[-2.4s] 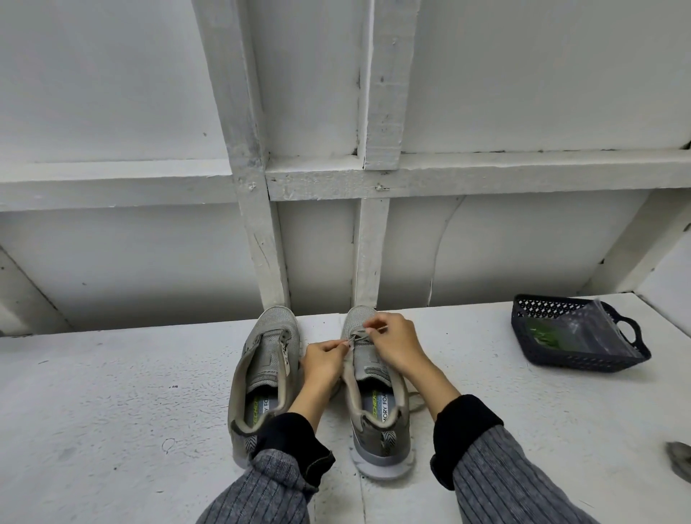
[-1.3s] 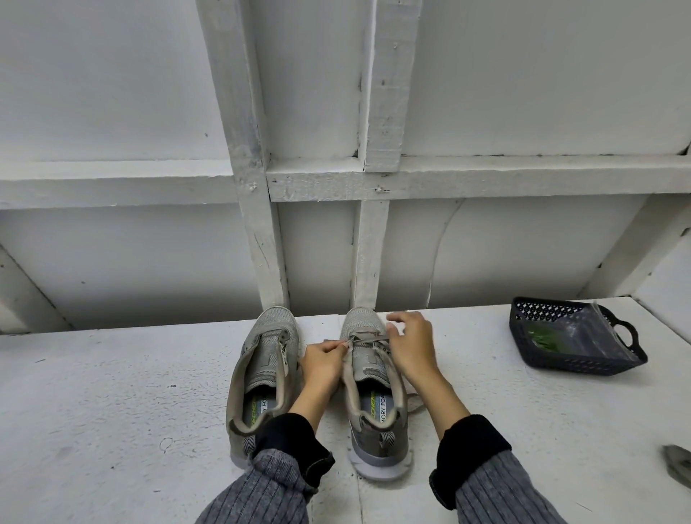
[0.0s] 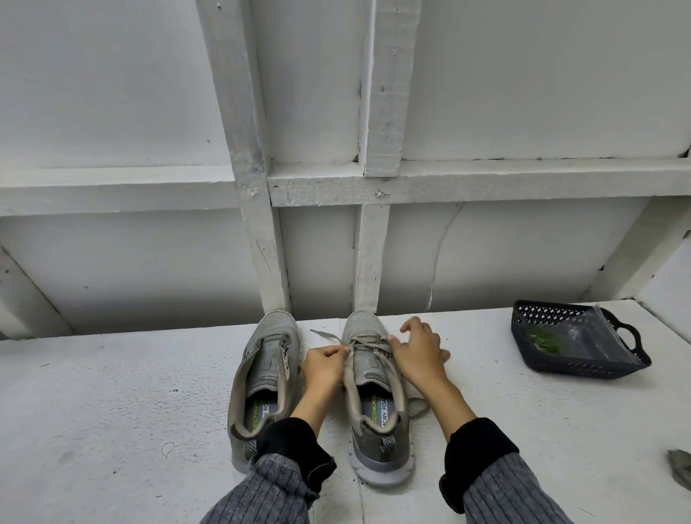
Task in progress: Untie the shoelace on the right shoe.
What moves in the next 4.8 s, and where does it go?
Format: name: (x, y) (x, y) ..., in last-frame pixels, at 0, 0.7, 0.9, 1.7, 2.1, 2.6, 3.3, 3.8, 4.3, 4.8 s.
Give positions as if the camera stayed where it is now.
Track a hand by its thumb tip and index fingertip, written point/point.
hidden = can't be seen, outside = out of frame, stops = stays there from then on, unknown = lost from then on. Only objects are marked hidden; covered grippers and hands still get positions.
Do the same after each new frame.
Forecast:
grey shoelace: (370, 344) (369, 336) (375, 339) (385, 349) (369, 342) (378, 341) (387, 343) (375, 339) (383, 338) (366, 339)
left hand: (344, 347)/(345, 346) (347, 347)/(348, 347) (347, 346)/(348, 346) (345, 347)/(347, 347) (349, 345)/(351, 346) (348, 345)/(351, 350) (374, 337)/(376, 343) (352, 319)/(353, 313) (369, 326)/(373, 334) (312, 312)/(315, 312)
right hand: (391, 333)/(399, 332) (378, 319)/(374, 325) (397, 297)/(390, 304) (403, 349)/(401, 356) (379, 332)/(389, 339) (407, 349)/(399, 367) (406, 349)/(403, 358) stops

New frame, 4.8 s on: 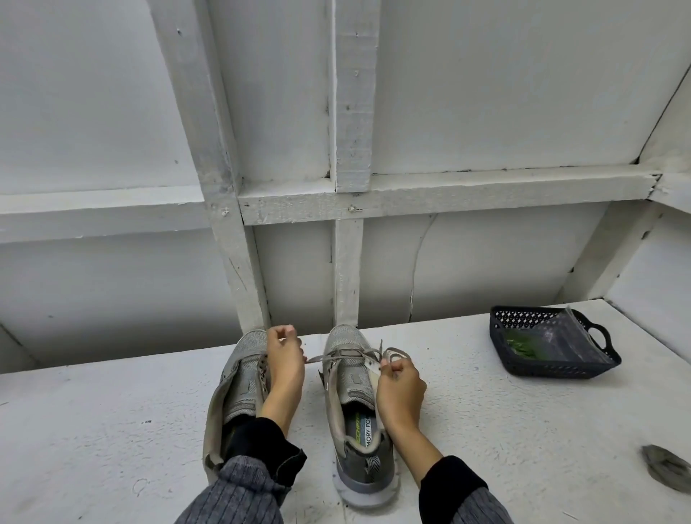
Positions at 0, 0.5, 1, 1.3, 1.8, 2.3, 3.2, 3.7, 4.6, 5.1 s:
grey sneaker: (358, 414) (359, 414) (357, 414) (358, 413) (358, 411) (357, 411) (361, 412) (386, 402) stops
grey shoelace: (345, 354) (364, 355) (346, 353) (345, 354) (364, 354) (349, 350) (357, 351) (377, 346) (343, 350) (363, 344)
left hand: (290, 330)/(293, 330) (350, 354)/(345, 358) (299, 309)/(307, 322) (296, 317)/(295, 325) (353, 354)/(348, 360) (308, 326)/(319, 335) (340, 350)/(344, 345) (366, 342)/(367, 347) (302, 293)/(301, 295) (352, 333)/(355, 340)
right hand: (386, 361)/(383, 372) (384, 360)/(382, 372) (386, 361)/(383, 372) (385, 363)/(383, 373) (384, 363)/(382, 373) (386, 362)/(383, 373) (382, 358)/(377, 357) (406, 356)/(404, 347) (391, 363)/(389, 352) (391, 360)/(388, 350)

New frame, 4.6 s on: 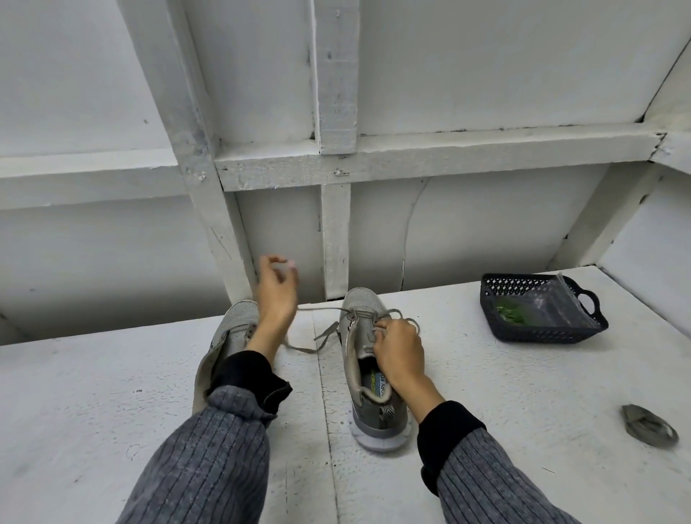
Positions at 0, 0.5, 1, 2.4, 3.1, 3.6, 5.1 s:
grey shoelace: (330, 319) (352, 313) (323, 321) (353, 312) (349, 314) (343, 317) (309, 332)
left hand: (288, 262)/(287, 264) (341, 302)/(344, 309) (323, 282)/(329, 286) (341, 302)/(343, 305) (346, 311)/(345, 314) (328, 318)/(323, 312) (297, 300)/(307, 299)
right hand: (380, 331)/(378, 320) (379, 328)/(377, 319) (379, 327)/(381, 319) (381, 327)/(380, 326) (379, 328)/(379, 333) (382, 327)/(382, 330) (367, 319)/(373, 307)

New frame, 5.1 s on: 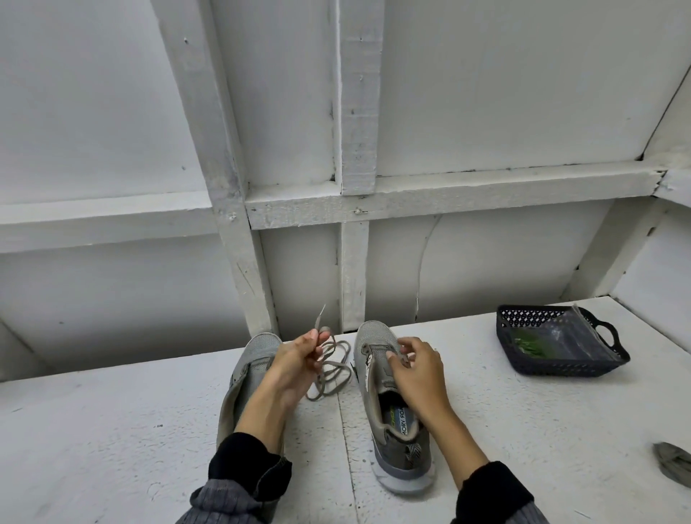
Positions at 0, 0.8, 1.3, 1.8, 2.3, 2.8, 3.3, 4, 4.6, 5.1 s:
grey shoelace: (330, 365) (330, 366) (334, 366) (328, 354) (331, 355) (333, 359) (334, 381) (333, 363) (329, 354) (330, 359)
left hand: (318, 333)/(329, 332) (307, 330)/(313, 323) (330, 334)/(331, 340) (301, 307)/(309, 295) (323, 340)/(338, 334) (324, 329)/(347, 361) (322, 335)/(349, 395) (314, 315)/(351, 360) (305, 308)/(349, 339) (318, 315)/(349, 348)
right hand: (388, 352)/(393, 339) (358, 348)/(361, 354) (363, 328)/(376, 350) (349, 365)/(358, 390) (348, 361)/(349, 383) (349, 355)/(342, 376) (353, 352)/(354, 371) (348, 375)/(348, 400) (346, 374)/(350, 399) (348, 356)/(350, 380)

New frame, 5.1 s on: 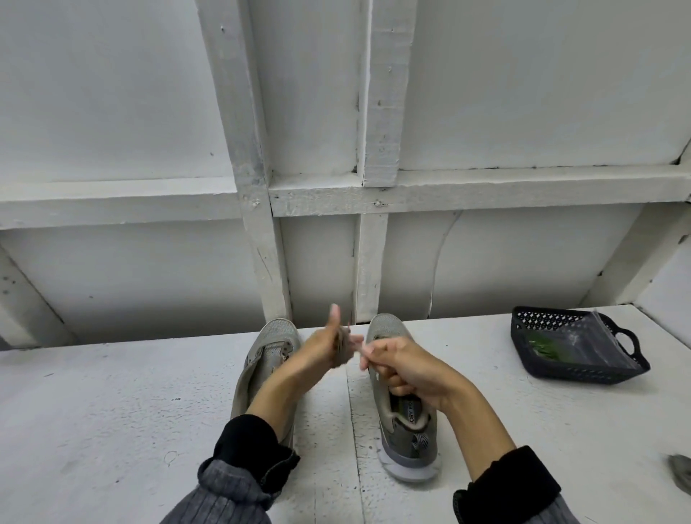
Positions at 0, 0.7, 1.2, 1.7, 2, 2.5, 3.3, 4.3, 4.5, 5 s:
grey shoelace: (343, 346) (350, 370) (332, 334) (335, 337) (343, 338) (357, 334) (400, 337) outside outside (682, 470)
grey shoelace: (680, 472) (680, 472) (680, 472) (680, 472) (680, 472) (680, 472) (680, 472) (680, 472) (680, 472) (670, 483)
left hand: (333, 302)/(362, 337) (359, 337)/(371, 369) (323, 314)/(313, 326) (337, 313)/(316, 333) (345, 315)/(322, 331) (356, 313)/(352, 330) (395, 333)/(401, 338) outside outside/(683, 461) (676, 458)/(651, 443)
right hand: (362, 343)/(363, 366) (365, 341)/(370, 352) (368, 334)/(366, 337) (348, 329)/(347, 332) (354, 329)/(349, 337) (370, 332)/(381, 345) (408, 341)/(423, 335) outside outside outside

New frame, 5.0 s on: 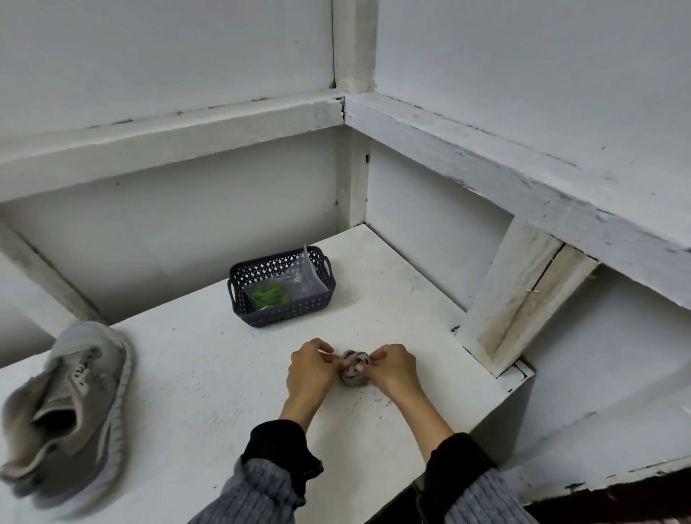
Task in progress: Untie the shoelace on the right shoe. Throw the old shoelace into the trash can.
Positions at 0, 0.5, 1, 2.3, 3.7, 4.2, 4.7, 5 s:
grey sneaker: (67, 416) (67, 416) (67, 416) (67, 416) (67, 416) (67, 416) (79, 421) (89, 413)
grey shoelace: (353, 365) (353, 362) (351, 358) outside hidden hidden hidden hidden
grey shoelace: (353, 377) (355, 376) (352, 369) outside hidden hidden hidden hidden
left hand: (349, 358)/(335, 353) (348, 361)/(342, 354) (345, 359)/(345, 356) outside (456, 515)/(460, 514) (95, 354)/(118, 322) (5, 423)/(7, 415) (15, 388)/(19, 381)
right hand: (356, 367)/(369, 360) (358, 363)/(360, 363) (360, 363)/(362, 356) outside (488, 503)/(477, 504) (233, 344)/(240, 325) (88, 375)/(103, 353) (72, 362)/(88, 368)

